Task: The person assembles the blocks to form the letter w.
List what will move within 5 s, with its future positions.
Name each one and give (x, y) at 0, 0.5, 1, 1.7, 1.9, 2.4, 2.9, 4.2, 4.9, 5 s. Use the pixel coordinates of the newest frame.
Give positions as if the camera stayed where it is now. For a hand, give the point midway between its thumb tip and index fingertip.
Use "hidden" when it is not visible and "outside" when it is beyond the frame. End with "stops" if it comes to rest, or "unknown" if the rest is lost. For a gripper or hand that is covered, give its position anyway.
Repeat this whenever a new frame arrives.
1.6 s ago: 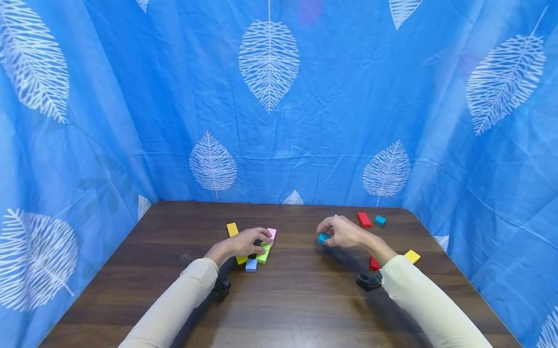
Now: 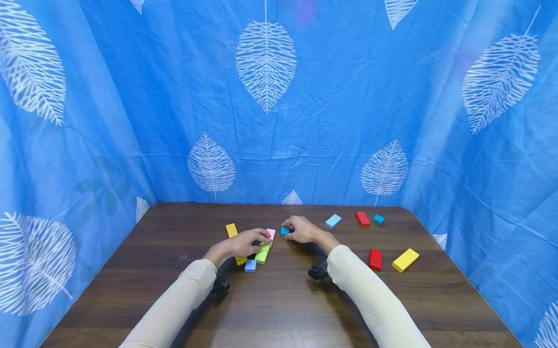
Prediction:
right hand: (284, 232) (281, 230) (280, 228) (281, 227) (281, 228) (281, 230) (281, 230) (322, 214) (335, 220) (335, 220)

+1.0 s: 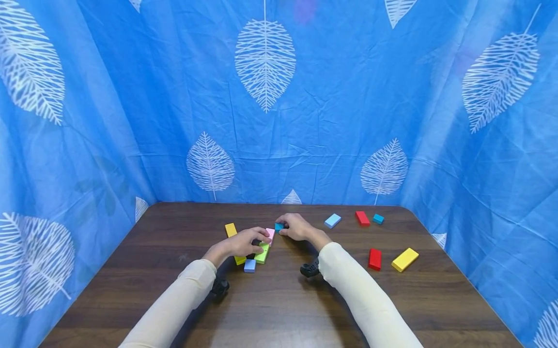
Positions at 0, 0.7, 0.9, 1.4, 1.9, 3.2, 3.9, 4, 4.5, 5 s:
right hand: (279, 228) (280, 227) (281, 228) (280, 229) (280, 229) (321, 214) (334, 219) (335, 220) (336, 224) (328, 223)

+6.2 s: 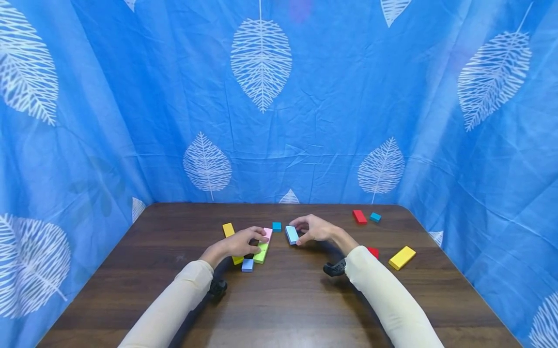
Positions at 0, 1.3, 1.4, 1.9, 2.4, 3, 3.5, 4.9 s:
right hand: (295, 236) (292, 238) (292, 238) (291, 237) (291, 236) (307, 229) (331, 232) (375, 260)

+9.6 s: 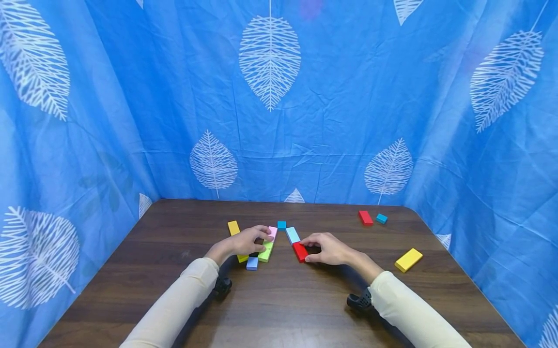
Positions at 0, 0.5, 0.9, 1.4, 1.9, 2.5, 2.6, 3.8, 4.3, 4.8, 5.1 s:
small teal block: (381, 219) (381, 219) (381, 219) (381, 219) (381, 219) hidden hidden (381, 217) (379, 218) (370, 209) (350, 218)
left hand: (271, 247) (271, 246) (271, 247) (275, 242) (298, 237) (302, 244) stops
right hand: (304, 253) (304, 252) (304, 252) (316, 243) (338, 225) (359, 209) (362, 207) (385, 219) (384, 220) (373, 210) (352, 220)

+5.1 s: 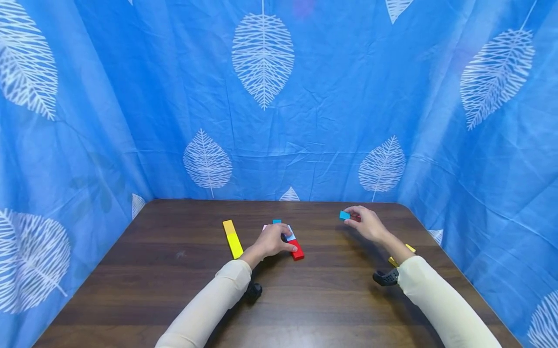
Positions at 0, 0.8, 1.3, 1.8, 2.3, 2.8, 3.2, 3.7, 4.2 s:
small teal block: (344, 216) (320, 232) (311, 249) (309, 262) stops
right hand: (347, 218) (323, 235) (313, 253) (311, 264) (311, 264) (311, 264) (311, 264) (312, 262) (329, 251)

